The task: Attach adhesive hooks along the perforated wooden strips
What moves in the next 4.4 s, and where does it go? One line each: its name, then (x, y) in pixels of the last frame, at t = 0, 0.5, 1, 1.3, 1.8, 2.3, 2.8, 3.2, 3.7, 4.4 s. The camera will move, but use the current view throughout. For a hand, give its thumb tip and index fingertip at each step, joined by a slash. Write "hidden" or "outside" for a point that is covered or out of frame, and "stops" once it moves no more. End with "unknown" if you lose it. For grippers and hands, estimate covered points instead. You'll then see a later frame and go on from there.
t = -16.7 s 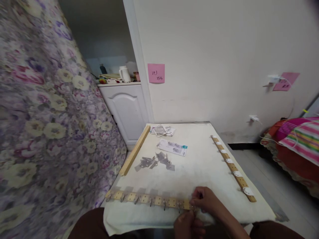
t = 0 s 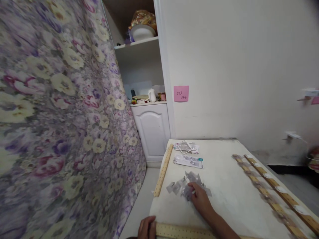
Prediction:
clear adhesive hook: (189, 192) (198, 204) (202, 205) (207, 204) (206, 221) (202, 237) outside outside outside outside
clear adhesive hook: (186, 195) (193, 207) (194, 207) (178, 196) (179, 203) stops
right hand: (195, 196)/(188, 186) (204, 208)/(198, 193) (208, 207)/(202, 195) (211, 204)/(206, 194) (209, 217)/(203, 207) (211, 223)/(205, 220) (207, 238)/(207, 238) outside (200, 237)/(201, 233) (193, 238)/(189, 234)

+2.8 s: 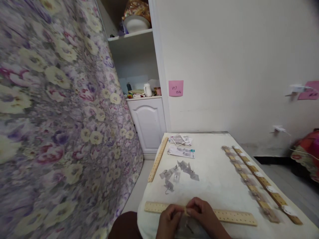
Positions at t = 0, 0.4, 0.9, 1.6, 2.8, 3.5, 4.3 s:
clear adhesive hook: (185, 218) (185, 223) (182, 220) (171, 219) (150, 211) stops
left hand: (182, 212)/(184, 213) (185, 212)/(185, 213) (176, 222)/(179, 226) (168, 222)/(169, 224) (148, 211)/(147, 218) stops
right hand: (188, 211)/(188, 211) (186, 220)/(189, 221) (183, 211)/(184, 208) (177, 212)/(174, 210) (155, 203)/(154, 203) stops

